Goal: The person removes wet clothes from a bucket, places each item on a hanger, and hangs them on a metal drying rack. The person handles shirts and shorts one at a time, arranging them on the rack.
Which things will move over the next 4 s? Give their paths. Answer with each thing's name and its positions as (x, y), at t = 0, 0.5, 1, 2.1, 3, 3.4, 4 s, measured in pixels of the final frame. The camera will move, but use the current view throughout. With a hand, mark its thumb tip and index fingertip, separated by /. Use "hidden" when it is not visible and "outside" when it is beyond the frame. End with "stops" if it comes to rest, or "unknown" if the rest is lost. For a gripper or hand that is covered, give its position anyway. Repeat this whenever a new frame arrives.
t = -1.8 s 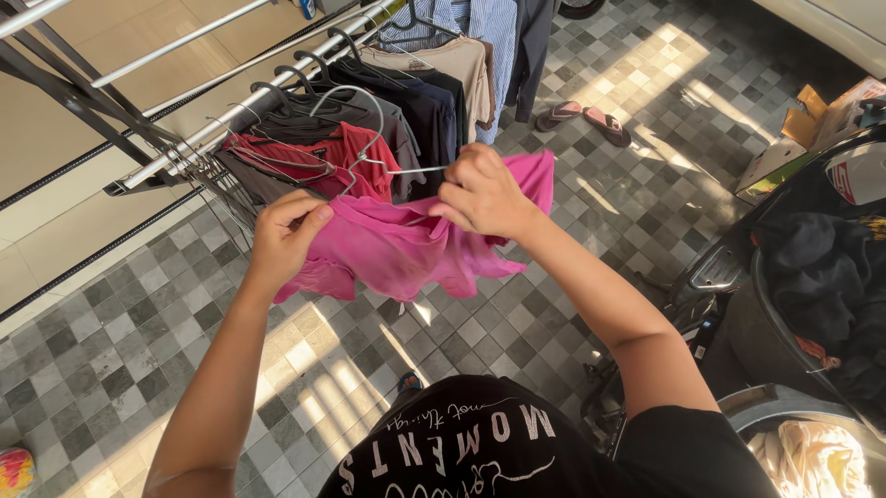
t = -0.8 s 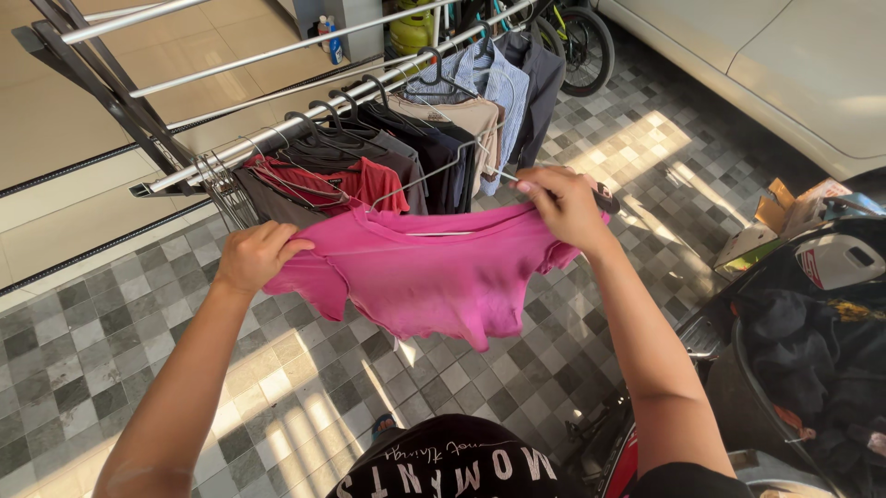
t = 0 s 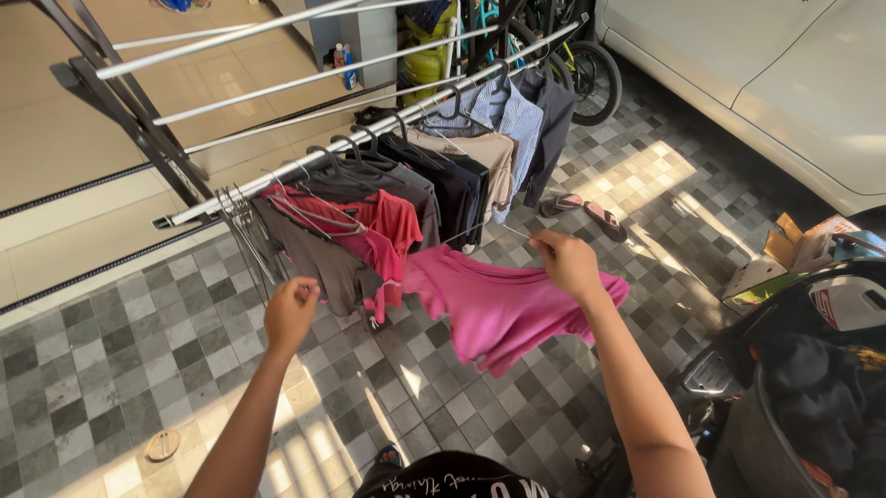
plain pink T-shirt: (505, 304) (594, 240) (582, 157) (511, 115) (573, 227) stops
silver wire hanger: (491, 224) (602, 140) hidden (479, 121) hidden hidden hidden
left hand: (318, 288)/(313, 283) (397, 224)/(393, 218) (504, 155)/(505, 137) (506, 194)/(509, 170) (463, 362)/(468, 353) (621, 440)/(630, 433) outside
right hand: (536, 242)/(533, 237) (625, 161)/(623, 162) (594, 128)/(589, 124) (510, 133)/(518, 115) (601, 448)/(601, 447) outside outside

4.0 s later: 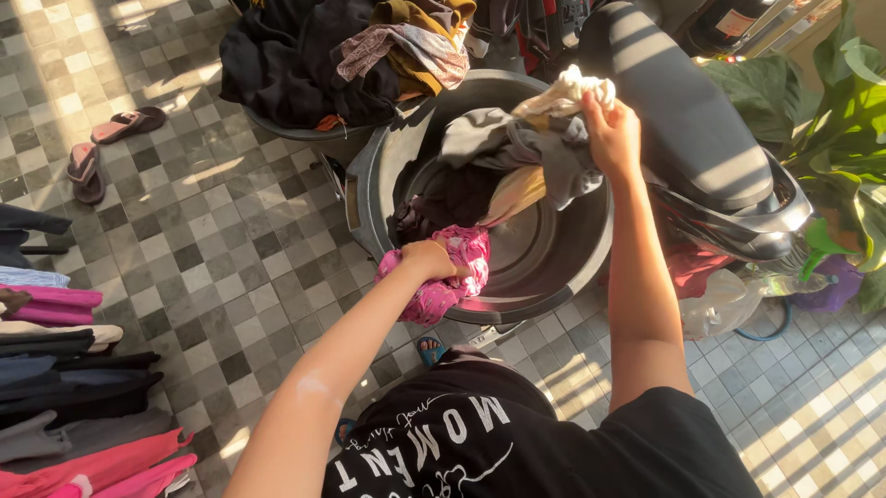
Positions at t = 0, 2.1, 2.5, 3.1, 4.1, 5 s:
pink floral garment: (440, 274) outside outside outside outside outside
left hand: (463, 273)/(435, 248) outside unknown
right hand: (579, 105)/(576, 105) outside outside outside outside outside

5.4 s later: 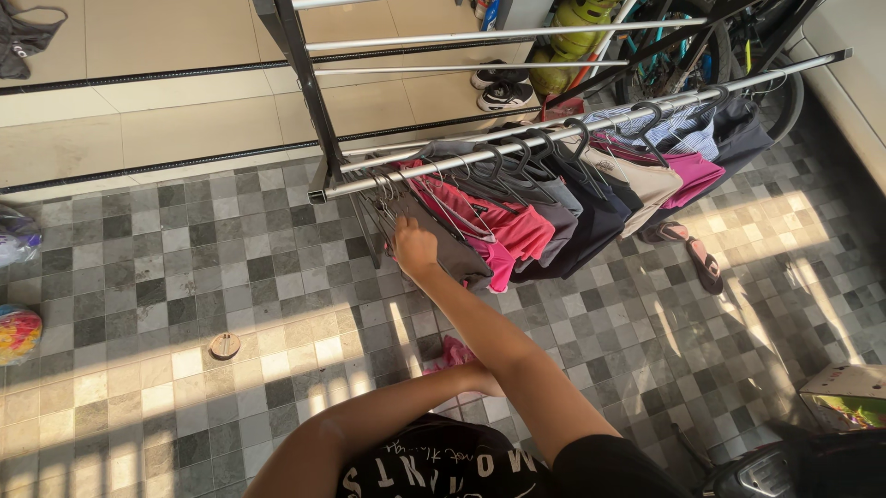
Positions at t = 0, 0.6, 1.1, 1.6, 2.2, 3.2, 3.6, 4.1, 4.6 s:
pink floral garment: (454, 360) (448, 367) (475, 404) (547, 388) (597, 358) (580, 324) (579, 296) (593, 294) (635, 368)
silver wire hanger: (393, 214) (404, 247) (590, 355) (808, 398) (822, 355) (714, 283) (725, 284) (734, 251) (717, 236)
left hand: (533, 395)/(544, 381) (534, 406)/(546, 390) (532, 422)/(527, 408) (611, 376)/(613, 363) (649, 349)/(643, 328) (671, 258)/(648, 250) (665, 247)/(645, 240) (587, 164)/(568, 175) (576, 227)/(571, 230)
right hand: (396, 234)/(402, 228) (420, 268)/(416, 255) (548, 337)/(576, 342) (854, 367)/(822, 371) outside/(839, 350) (671, 284)/(668, 285) (607, 299)/(601, 302) (752, 367)/(727, 365) (793, 393)/(796, 380)

